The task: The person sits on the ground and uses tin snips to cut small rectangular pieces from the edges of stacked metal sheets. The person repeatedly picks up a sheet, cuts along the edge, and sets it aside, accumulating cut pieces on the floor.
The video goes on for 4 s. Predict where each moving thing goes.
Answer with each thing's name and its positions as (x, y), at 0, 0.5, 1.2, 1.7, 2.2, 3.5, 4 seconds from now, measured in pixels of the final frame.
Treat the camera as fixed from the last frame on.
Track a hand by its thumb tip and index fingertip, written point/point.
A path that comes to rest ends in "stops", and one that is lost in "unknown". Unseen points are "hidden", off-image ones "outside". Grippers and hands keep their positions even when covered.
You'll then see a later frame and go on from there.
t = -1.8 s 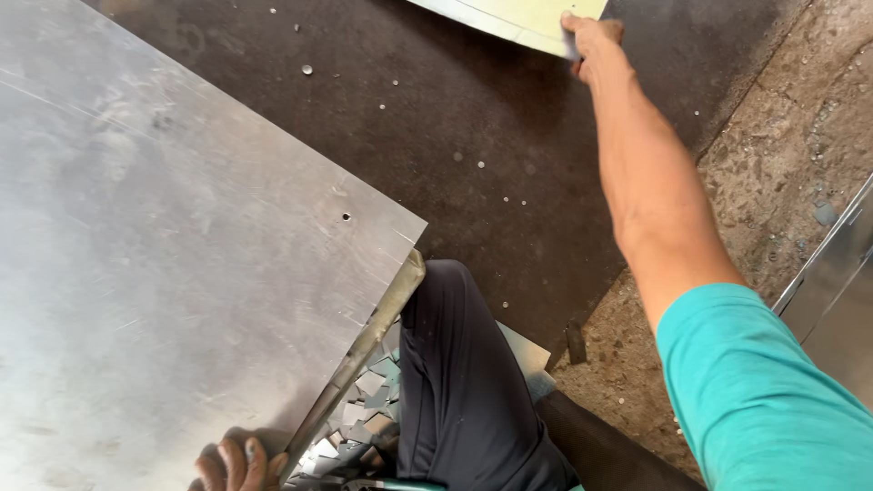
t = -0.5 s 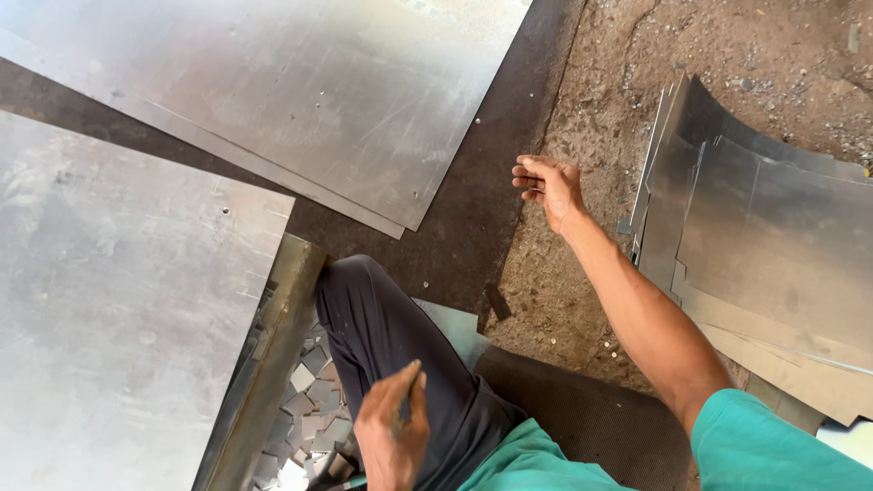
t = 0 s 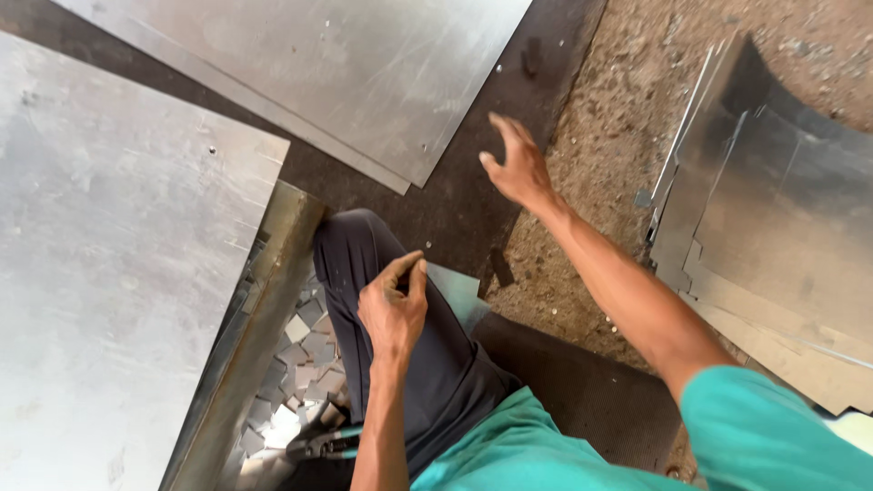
large metal sheet: (348, 68) (348, 68) (353, 110) (355, 38) outside (285, 260) (229, 349)
left hand: (421, 267)/(416, 256) (415, 257)/(412, 248) (417, 259)/(413, 250) (433, 274)/(421, 254) outside (293, 419)/(292, 418) (381, 486)/(380, 451)
right hand: (486, 149)/(496, 110) (495, 191)/(506, 160) (417, 154)/(426, 153) (416, 84)/(408, 80) outside (597, 242)/(596, 245) (616, 165)/(618, 161)

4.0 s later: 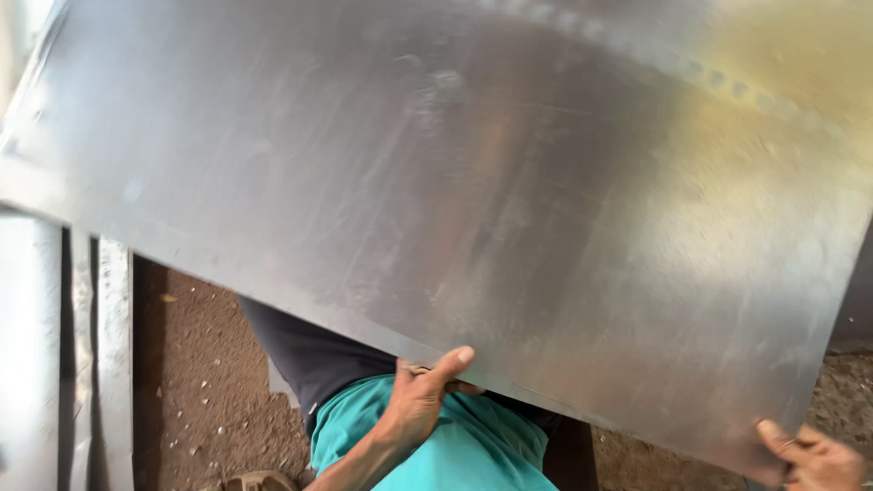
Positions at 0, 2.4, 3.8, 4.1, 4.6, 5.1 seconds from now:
large metal sheet: (457, 191) (434, 61) stops
large metal sheet: hidden (803, 165) (831, 295) outside (863, 302) (658, 244)
left hand: (464, 353)/(466, 339) (621, 218)/(640, 148) (713, 236)/(701, 258) (796, 243)/(774, 252) (853, 315)/(810, 351) (631, 349)/(614, 375)
right hand: (760, 420)/(761, 421) (857, 135)/(853, 150) outside outside outside outside

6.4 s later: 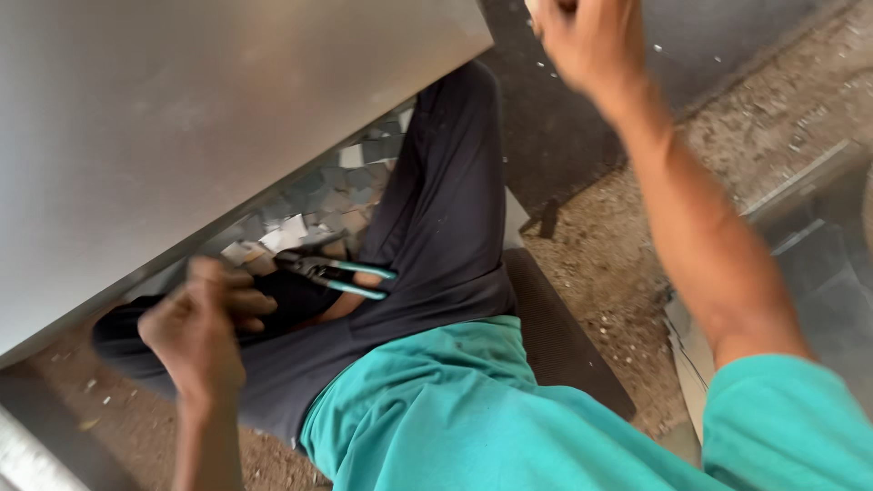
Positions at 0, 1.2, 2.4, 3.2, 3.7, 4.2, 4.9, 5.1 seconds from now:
large metal sheet: (191, 116) hidden (206, 186) (206, 186) (206, 186) (214, 154) (275, 203) (272, 198)
small dark metal template: hidden (612, 154) (534, 227) (582, 183) (620, 150) (569, 181) (448, 147) (507, 113)
right hand: outside/(543, 28) (600, 151)/(615, 143) (519, 231)/(529, 216) (528, 243)/(532, 229) (623, 143)/(636, 136) (565, 175)/(571, 153) (453, 156)/(458, 143) (500, 118)/(506, 104)

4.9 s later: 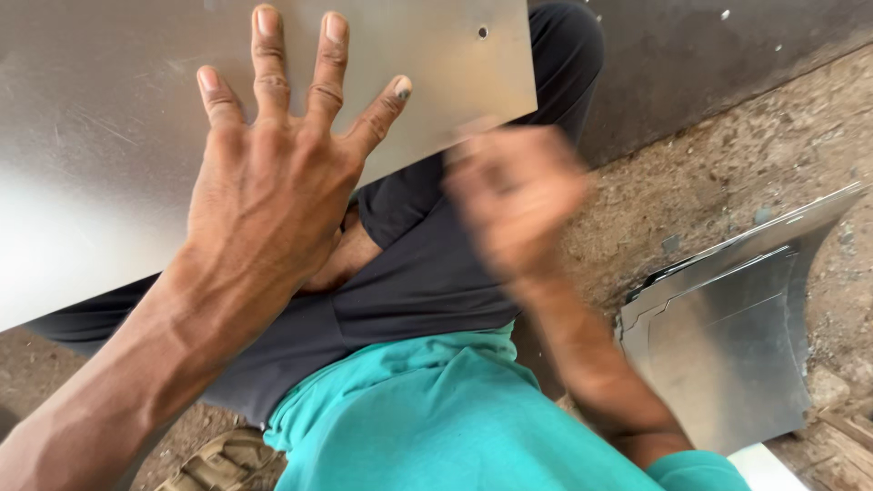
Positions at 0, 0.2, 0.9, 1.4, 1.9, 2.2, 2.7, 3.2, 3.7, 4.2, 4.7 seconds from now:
large metal sheet: (191, 109) (187, 102) (211, 116) (184, 117) (151, 128) (151, 128) (151, 128) (151, 128) (151, 128) (151, 128) (199, 200)
teal-handled tin snips: (274, 222) (274, 222) (274, 222) (274, 222) (274, 222) (243, 248) (239, 425) outside (425, 412) (498, 367) (537, 248)
small dark metal template: (467, 140) (563, 110) (427, 182) (536, 197) (518, 180) stops
left hand: (360, 173)/(403, 83) (371, 233)/(398, 86) (363, 219)/(394, 87) (311, 169)/(402, 68) (337, 333)/(335, 310) (289, 295)/(282, 268) (266, 336)/(326, 278) (375, 364)/(401, 371) (413, 300)/(438, 325) (472, 238)/(480, 223) (288, 296)/(278, 269)
right hand: (465, 138)/(476, 120) (544, 101)/(556, 77) (449, 168)/(460, 160) (534, 168)/(542, 148) (315, 190)/(270, 158) (329, 199)/(323, 181) (376, 385)/(381, 315) (470, 424)/(450, 397) (488, 273)/(454, 243) (542, 366)/(509, 327) (605, 263)/(575, 241)

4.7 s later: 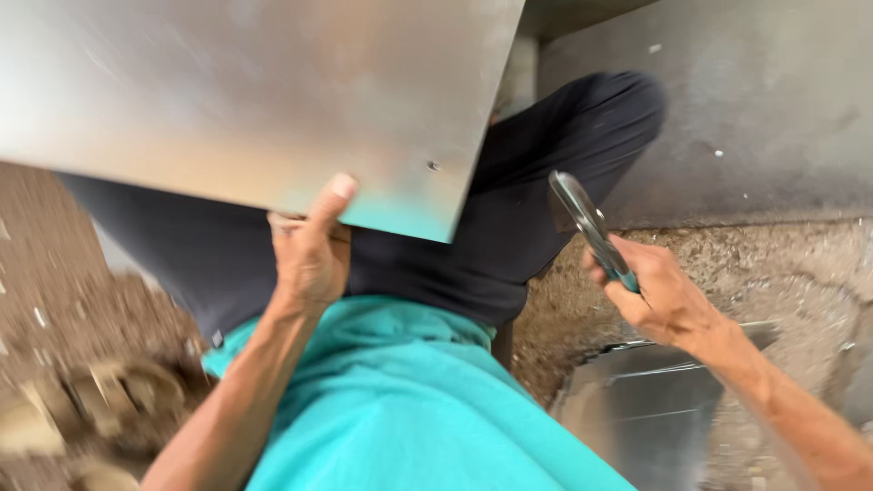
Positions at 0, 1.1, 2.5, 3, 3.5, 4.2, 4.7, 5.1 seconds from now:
large metal sheet: (273, 95) (300, 166) (358, 100) (356, 84) (327, 62) (361, 49) (358, 57) (282, 123)
teal-handled tin snips: (591, 229) (508, 173) (500, 193) (506, 162) (587, 185) (491, 176) (492, 185) (536, 199)
left hand: (365, 183)/(360, 161) (385, 221)/(391, 208) (470, 143)/(472, 145) (470, 151)/(475, 150) (451, 115)/(454, 116) (517, 108)/(505, 103) (503, 117)/(494, 116) (350, 169)/(345, 159)
right hand: (614, 286)/(589, 264) (573, 208)/(571, 205) (473, 257)/(463, 243) (474, 221)/(468, 218) (536, 243)/(520, 227) (448, 233)/(443, 224) (452, 249)/(444, 235) (582, 256)/(547, 233)

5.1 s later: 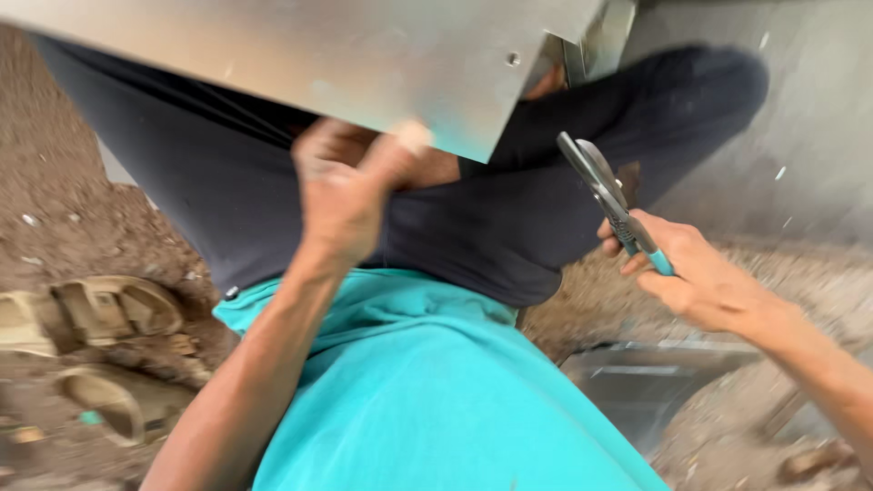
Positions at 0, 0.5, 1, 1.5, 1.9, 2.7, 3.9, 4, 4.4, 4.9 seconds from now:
large metal sheet: (341, 55) (437, 71) (436, 63) (369, 41) (439, 11) (398, 24) (403, 8) (413, 1) (393, 7) outside
teal-handled tin snips: (610, 200) (568, 153) (556, 150) (568, 193) (575, 191) (562, 214) (542, 178) (563, 176) (575, 193) (554, 191)
left hand: (421, 135)/(413, 118) (469, 149)/(441, 102) (474, 152)/(455, 117) (424, 146)/(424, 122) (589, 107)/(592, 97) (531, 107)/(528, 94) (564, 102)/(556, 86) (566, 92)/(557, 78) (549, 99)/(549, 92) (586, 93)/(579, 77)
right hand: (642, 272)/(607, 236) (630, 219)/(597, 185) (614, 200)/(600, 185) (598, 258)/(591, 253) (532, 279)/(520, 251) (542, 303)/(526, 265) (487, 253)/(482, 236) (520, 247)/(516, 235) (587, 289)/(570, 260) (511, 284)/(499, 242)

